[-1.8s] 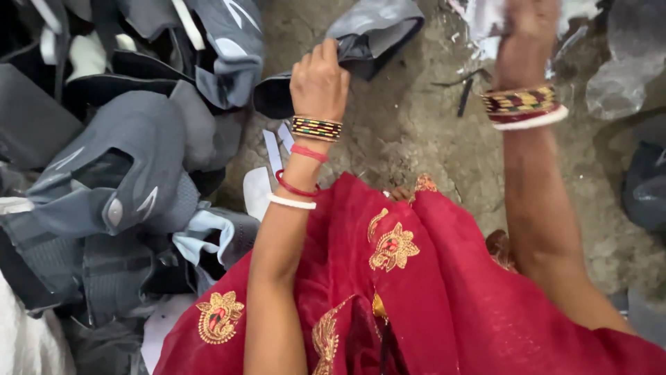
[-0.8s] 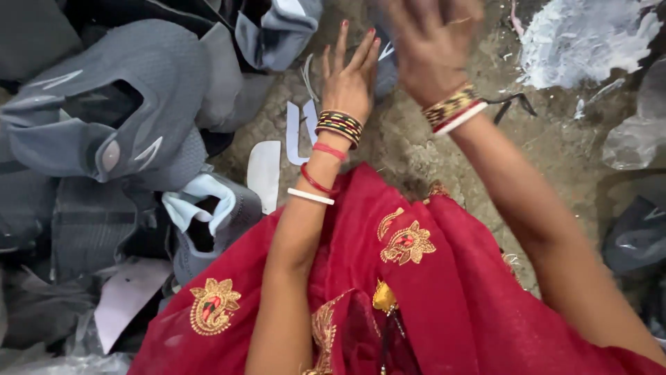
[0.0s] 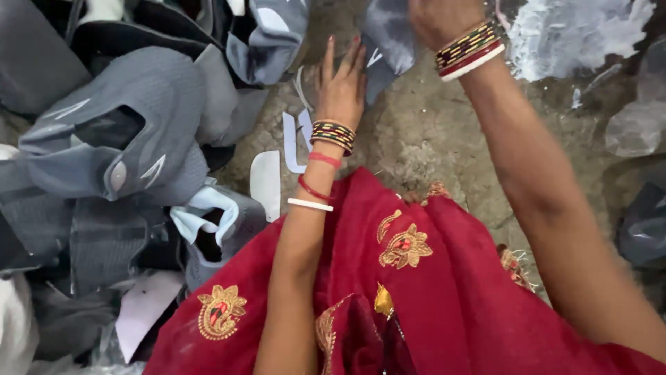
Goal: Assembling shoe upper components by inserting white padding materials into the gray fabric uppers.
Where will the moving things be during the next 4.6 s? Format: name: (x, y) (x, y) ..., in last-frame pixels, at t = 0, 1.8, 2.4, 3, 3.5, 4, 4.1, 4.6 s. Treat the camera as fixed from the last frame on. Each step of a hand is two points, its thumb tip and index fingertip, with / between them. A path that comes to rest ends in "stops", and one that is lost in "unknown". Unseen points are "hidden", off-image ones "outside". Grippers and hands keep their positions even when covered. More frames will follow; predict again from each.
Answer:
glue-coated sponge pad: hidden (573, 68) (662, 76) (600, 69) (550, 63) (427, 26) hidden hidden
gray shoe upper with white heel padding: hidden hidden (370, 41) (354, 56) (434, 35) (430, 29) (432, 35) (441, 36)
right hand: (419, 1)/(423, 3) (587, 81)/(612, 38) outside (627, 46)/(645, 30) (588, 68)/(570, 27) (434, 61)/(425, 39) (441, 53)/(435, 18) (435, 48)/(436, 34)

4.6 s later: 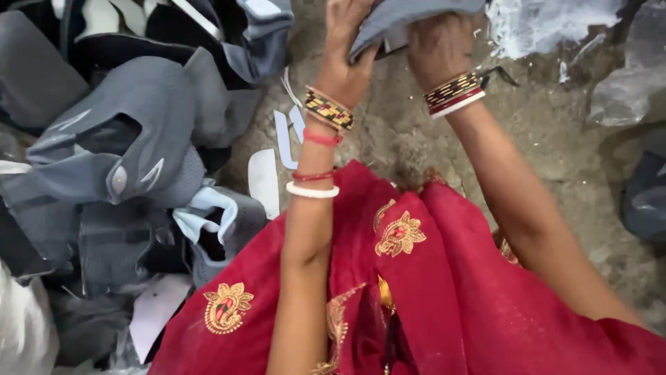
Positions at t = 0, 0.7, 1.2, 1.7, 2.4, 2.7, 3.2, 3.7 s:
gray shoe upper with white heel padding: (411, 19) (333, 24) (362, 20) (411, 13) outside outside (427, 0) (394, 20)
left hand: (376, 41)/outside (333, 36)/(323, 17) (345, 34)/(329, 11) (391, 32)/outside outside outside outside (352, 73)/(343, 13)
right hand: (411, 31)/(411, 16) (336, 37)/(329, 1) (371, 62)/(358, 28) (417, 37)/(410, 9) (390, 11)/outside (394, 4)/outside (487, 82)/(477, 36) unknown

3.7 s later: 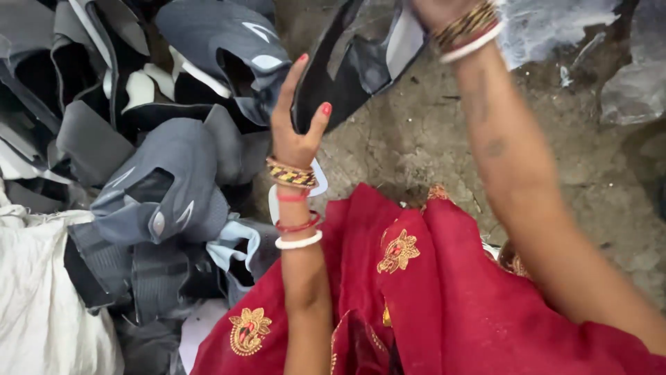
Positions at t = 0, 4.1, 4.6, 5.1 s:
gray shoe upper with white heel padding: (354, 57) (468, 9) hidden hidden
gray knit shoe upper with tongue: (158, 182) (158, 182) (158, 182) (134, 199)
left hand: (327, 105)/(309, 60) (482, 58)/(473, 50) (233, 123)/(207, 120) (216, 134)/(171, 124)

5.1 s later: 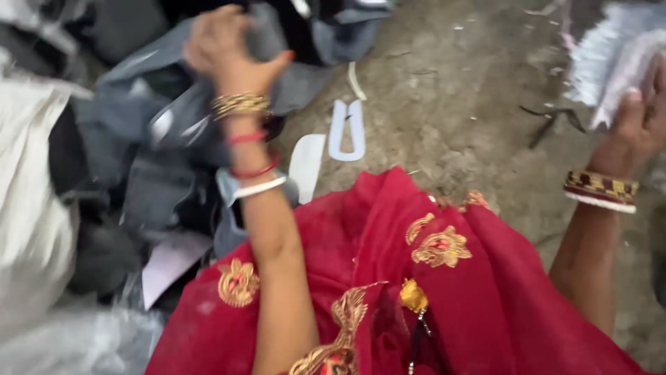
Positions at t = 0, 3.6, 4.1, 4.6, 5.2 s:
glue-coated sponge pad: (631, 78) (659, 106) (658, 98) (656, 90) outside
gray shoe upper with white heel padding: hidden (471, 45) (471, 45) (471, 45) (526, 23)
gray knit shoe upper with tongue: (172, 92) hidden (55, 238) (170, 213) (170, 213)
gray knit shoe upper with tongue: (349, 26) (302, 13) hidden hidden hidden
left hand: (282, 57)/(242, 25) outside/(176, 44) outside (435, 19)/(386, 10) (488, 43)/outside
right hand: (635, 92)/(649, 65) (662, 126)/outside unknown

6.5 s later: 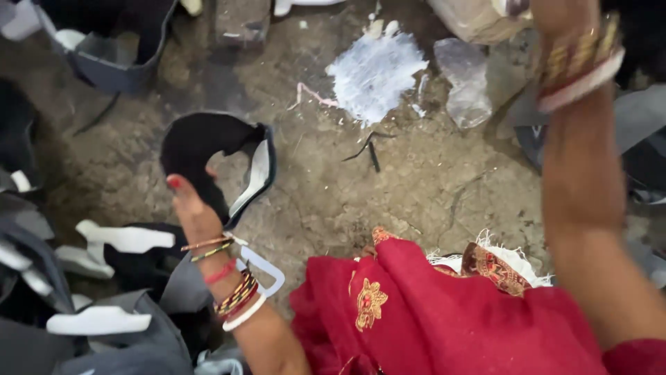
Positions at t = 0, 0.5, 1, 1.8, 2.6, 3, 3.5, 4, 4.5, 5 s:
glue-coated sponge pad: (512, 6) hidden hidden (324, 101) hidden hidden (261, 114) (282, 120) (263, 156) (266, 137)
gray shoe upper with white heel padding: (219, 165) (225, 167) (230, 98) (260, 108) (264, 116) (234, 125) (248, 120) (261, 113) (250, 100) (243, 102)
left hand: (179, 176)/(216, 176) (203, 190)/(199, 169) (185, 112)/(200, 119) (221, 109)/(224, 100) (245, 140)/(234, 107) (219, 147)/(216, 137) (227, 141)/(224, 136) (235, 134)/(227, 135) (227, 124)/(213, 102) (225, 75)/(209, 69)

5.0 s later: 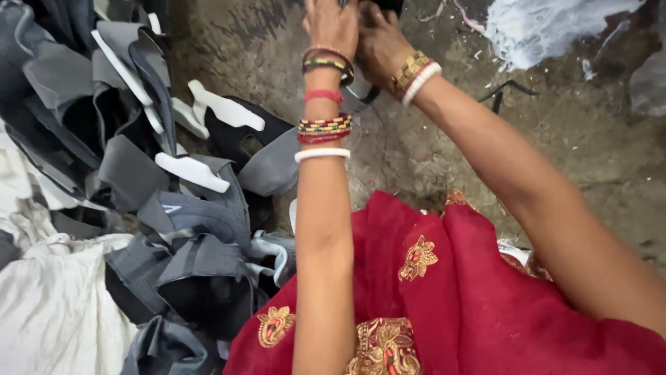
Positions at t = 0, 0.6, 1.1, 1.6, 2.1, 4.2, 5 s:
glue-coated sponge pad: (378, 83) (391, 60) (490, 5) (406, 27) (373, 48) hidden hidden
gray shoe upper with white heel padding: (364, 36) (370, 38) (354, 62) (371, 64) (342, 73) (356, 80) (357, 76)
left hand: (358, 1)/outside (368, 20)/(356, 8) (322, 103)/(311, 81) (336, 112)/(346, 68) (360, 105)/(368, 63) (339, 106)/(336, 85) (338, 108)/(333, 88)
right hand: (362, 61)/(350, 49) (392, 82)/(372, 74) outside outside (379, 38)/(382, 27) unknown

